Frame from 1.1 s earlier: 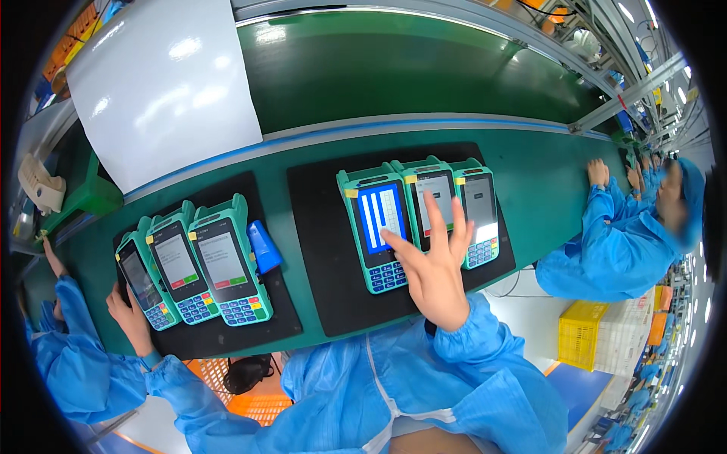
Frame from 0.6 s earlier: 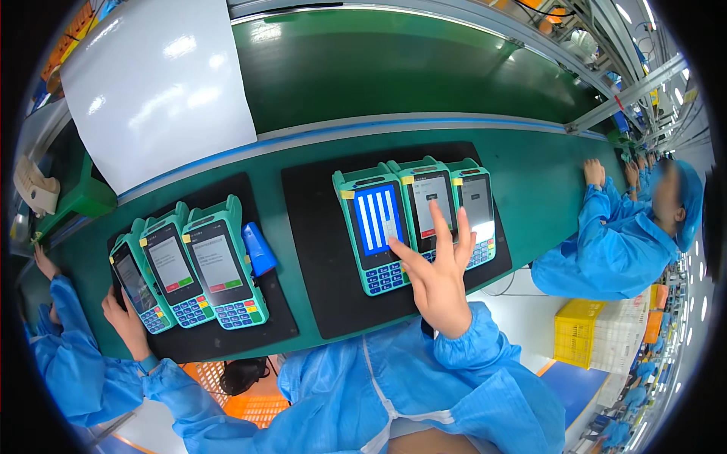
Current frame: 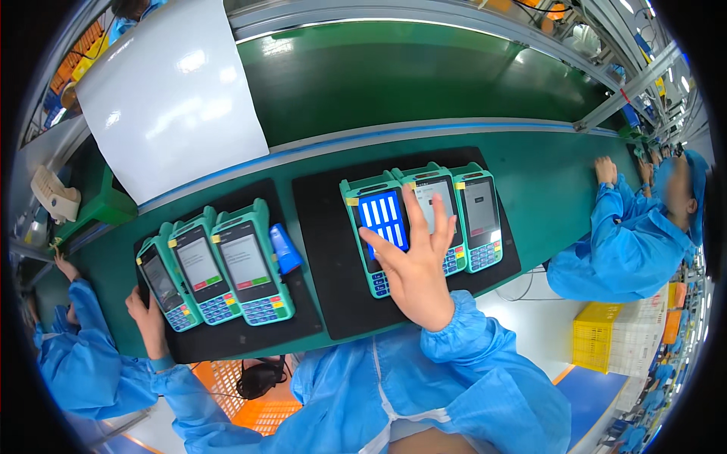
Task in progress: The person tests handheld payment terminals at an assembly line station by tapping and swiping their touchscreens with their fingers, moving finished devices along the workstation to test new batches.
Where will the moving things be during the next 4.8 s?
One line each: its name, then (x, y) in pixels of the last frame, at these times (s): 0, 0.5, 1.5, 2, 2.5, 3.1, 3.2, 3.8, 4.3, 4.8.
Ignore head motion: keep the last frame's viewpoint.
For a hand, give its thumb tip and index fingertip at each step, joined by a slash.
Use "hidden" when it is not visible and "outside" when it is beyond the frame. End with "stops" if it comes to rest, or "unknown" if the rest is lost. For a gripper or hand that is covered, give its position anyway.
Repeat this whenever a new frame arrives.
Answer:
green payment terminal: (167, 284) (191, 269) (176, 305) (162, 296) (162, 296) (162, 296) (162, 296) (188, 286) stops
green payment terminal: (203, 268) (251, 253) (234, 292) (216, 291) (216, 291) (216, 291) (216, 291) (229, 283) stops
green payment terminal: (251, 264) (284, 259) (294, 271) (278, 275) (276, 272) (276, 272) (276, 272) (272, 271) (260, 273) (260, 273)
blue card: (284, 249) (223, 272) hidden hidden (284, 276) stops
left hand: (150, 293)/(136, 285) (168, 283)/(156, 270) (181, 256)/(213, 245) (233, 350)/(230, 332) (247, 332)/(245, 316) (210, 323)/(209, 307) (214, 323)/(203, 305) (255, 334)/(181, 295) (249, 332)/(189, 300) (241, 319)/(242, 307)
right hand: (382, 256)/(365, 238) (292, 288)/(307, 240) (294, 286)/(304, 250) (294, 292)/(291, 253) (293, 289)/(292, 250) (306, 284)/(302, 249) (307, 286)/(304, 249) (295, 321)/(305, 251) (307, 301)/(297, 277) (310, 295)/(296, 282)

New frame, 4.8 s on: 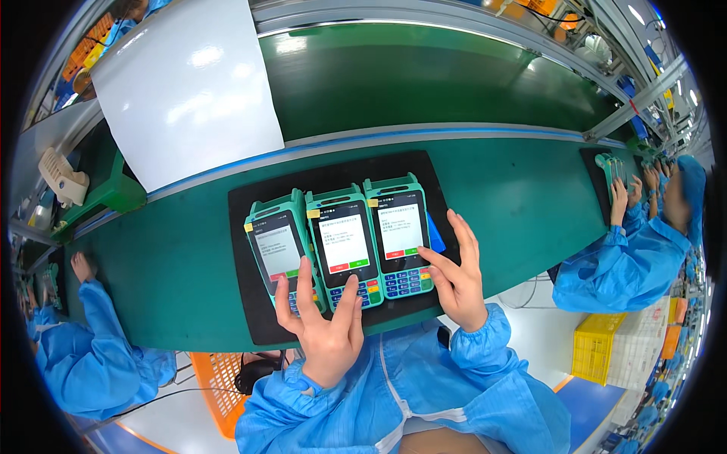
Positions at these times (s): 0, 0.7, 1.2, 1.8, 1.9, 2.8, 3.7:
left hand: (346, 301)/(352, 284) (298, 306)/(299, 287) (298, 295)/(300, 278) (334, 234)/(334, 213) (323, 238)/(324, 219) (327, 300)/(334, 279) (355, 241)/(357, 219)
right hand: (431, 268)/(420, 253) (388, 282)/(372, 266) (411, 266)/(394, 251) (424, 215)/(408, 198) (431, 214)/(416, 197) unknown

